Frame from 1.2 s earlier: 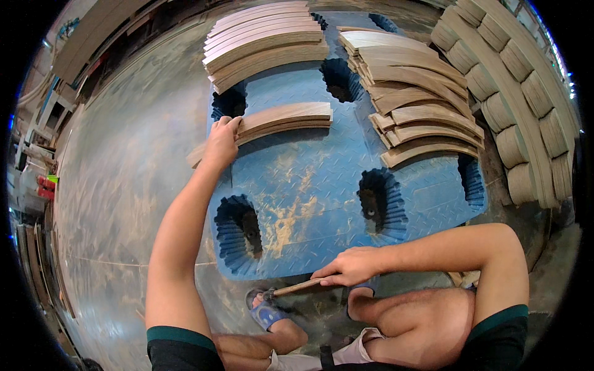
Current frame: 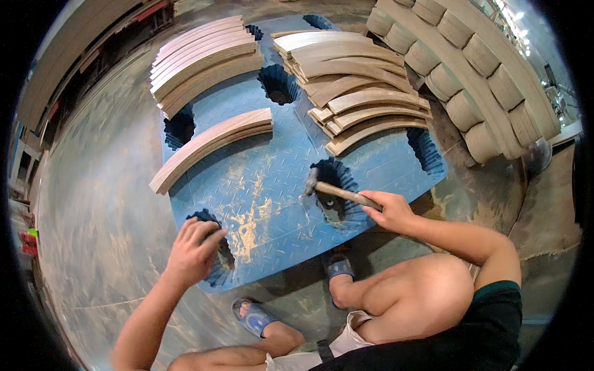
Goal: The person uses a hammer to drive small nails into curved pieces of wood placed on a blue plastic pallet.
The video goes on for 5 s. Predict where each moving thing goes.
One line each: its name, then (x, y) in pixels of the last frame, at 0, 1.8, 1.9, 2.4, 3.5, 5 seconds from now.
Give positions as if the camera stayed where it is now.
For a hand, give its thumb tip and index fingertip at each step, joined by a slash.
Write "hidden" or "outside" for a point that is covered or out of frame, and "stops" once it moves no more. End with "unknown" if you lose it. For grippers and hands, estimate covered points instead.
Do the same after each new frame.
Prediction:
hammer with wooden handle: (351, 196) (348, 179) (348, 179) (348, 179) (337, 172) (322, 235)
curved wooden slat: (376, 128) (384, 143) (383, 143) (295, 196) (253, 217) (264, 239)
left hand: (214, 246)/(224, 230) (227, 264)/(240, 254) (228, 264)/(240, 254) (269, 260)/(258, 235) (234, 272)/(228, 255) (197, 258)/(199, 249)
right hand: (363, 210)/(360, 193) (389, 146)/(370, 136) (388, 145)/(370, 136) (281, 238)/(253, 235) (339, 180)/(338, 169) (326, 240)/(310, 231)

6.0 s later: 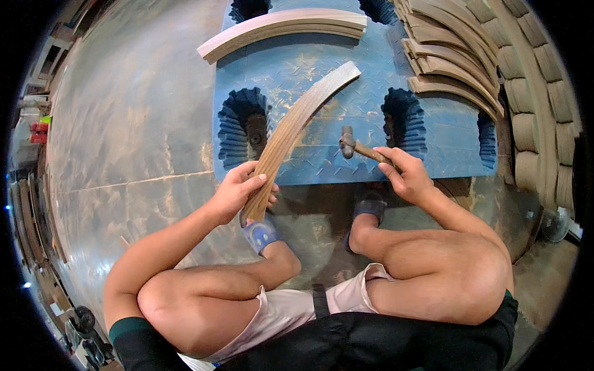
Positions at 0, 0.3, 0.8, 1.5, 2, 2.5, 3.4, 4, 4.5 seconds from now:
hammer with wooden handle: (379, 157) (373, 158) (370, 169) (353, 142) (377, 96) (352, 127) (339, 169) (358, 122) (338, 141)
curved wooden slat: (291, 125) (288, 127) (287, 127) (301, 139) (299, 136) (297, 134) (294, 134) (297, 148) (297, 148)
left hand: (265, 175)/(272, 168) (266, 172)/(268, 171) (270, 175)/(275, 172) (268, 162)/(293, 176) (263, 163)/(290, 175) (262, 164)/(289, 174) (258, 157)/(289, 169) (264, 163)/(291, 180) (262, 162)/(290, 178)
right hand: (381, 168)/(377, 149) (377, 168)/(372, 151) (372, 177)/(364, 159) (352, 157)/(341, 131) (375, 102)/(368, 86) (356, 135)/(345, 114) (349, 173)/(337, 156) (363, 132)/(352, 114) (344, 146)/(331, 128)

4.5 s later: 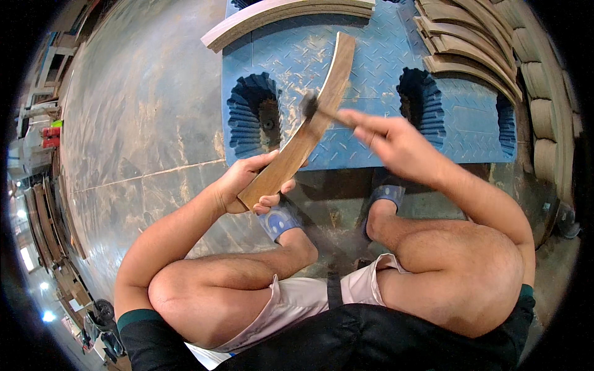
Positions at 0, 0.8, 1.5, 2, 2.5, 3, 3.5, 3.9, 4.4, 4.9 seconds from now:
hammer with wooden handle: (351, 123) (373, 89) (378, 130) (400, 106) (385, 122) (382, 124) (382, 125) (380, 127) (379, 127) (387, 131)
curved wooden slat: (311, 132) (313, 130) (311, 129) (313, 79) outside (304, 2) (301, 1) (297, 3) (290, 2) (289, 2)
left hand: (274, 148)/(304, 164) (273, 150)/(302, 164) (269, 150)/(298, 166) (265, 131)/(273, 138) (231, 20)/(221, 7) (239, 25)/(234, 14) (239, 35)/(235, 13) (233, 40)/(230, 19) (222, 46)/(218, 26) (217, 49)/(214, 24)
right hand: (358, 129)/(345, 111) (373, 102)/(364, 87) (376, 140)/(370, 128) (394, 115)/(390, 108) (378, 130)/(375, 112) (379, 136)/(373, 113) (377, 136)/(374, 114) (376, 137)/(373, 116) (375, 136)/(371, 114) (424, 91)/(422, 76)

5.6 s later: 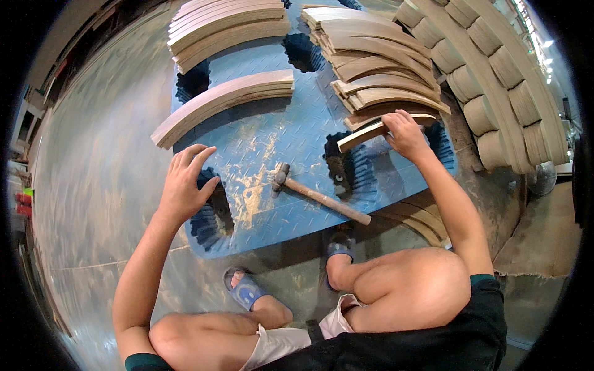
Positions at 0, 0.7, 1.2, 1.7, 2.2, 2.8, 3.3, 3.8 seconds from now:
hammer with wooden handle: (320, 198) (314, 195) (310, 193) (327, 187) (348, 175) (307, 221) (323, 179) (323, 191)
curved wooden slat: (385, 127) (275, 167) (240, 197) (236, 191) (268, 197) stops
left hand: (213, 179)/(211, 148) (260, 224)/(252, 201) (234, 229)/(241, 224) (235, 238)/(233, 225) (228, 247)/(221, 216) (240, 254)/(233, 227) (238, 254)/(232, 228) (235, 256)/(230, 230)
right hand: (389, 133)/(382, 117) (274, 193)/(243, 185) (323, 205)/(307, 178) (334, 195)/(332, 182) (342, 177)/(343, 181) (314, 221)/(302, 207) (326, 182)/(321, 176) (323, 182)/(324, 190)

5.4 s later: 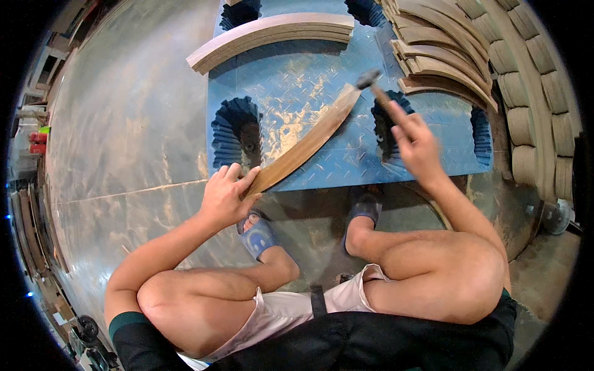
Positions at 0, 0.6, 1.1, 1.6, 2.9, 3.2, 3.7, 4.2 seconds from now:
hammer with wooden handle: (394, 113) (397, 118) (416, 120) (371, 147) (357, 167) (390, 126) (404, 115) (393, 119)
left hand: (257, 196)/(258, 167) (259, 195)/(261, 165) (255, 198)/(257, 168) (260, 199)/(261, 169) (255, 199)/(257, 169) (259, 197)/(260, 168) (258, 197)/(260, 168) (270, 188)/(268, 159)
right hand: (396, 132)/(391, 103) (393, 110)/(385, 115) (412, 130)/(408, 108) (383, 167)/(370, 142) (372, 178)/(359, 160) (394, 141)/(389, 125) (405, 126)/(404, 108) (394, 138)/(391, 125)

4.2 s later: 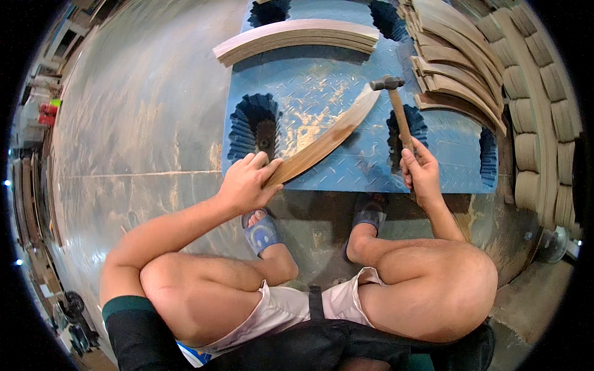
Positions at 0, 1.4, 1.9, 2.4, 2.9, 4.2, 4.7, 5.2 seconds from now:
hammer with wooden handle: (404, 132) (400, 140) (397, 139) (357, 178) (353, 180) (352, 180) (395, 149) (368, 160)
curved wooden slat: (332, 139) (352, 114) stops
left hand: (279, 187)/(281, 159) (306, 165)/(295, 146) (312, 163)/(298, 147) (301, 165)/(295, 145) (297, 166)/(293, 147) (299, 168)/(290, 150) stops
right hand: (403, 150)/(401, 138) (401, 155)/(401, 142) (394, 152)/(392, 141) (375, 192)/(364, 171) (367, 195)/(362, 173) (373, 199)/(359, 179) (402, 175)/(404, 150) (382, 167)/(371, 156)

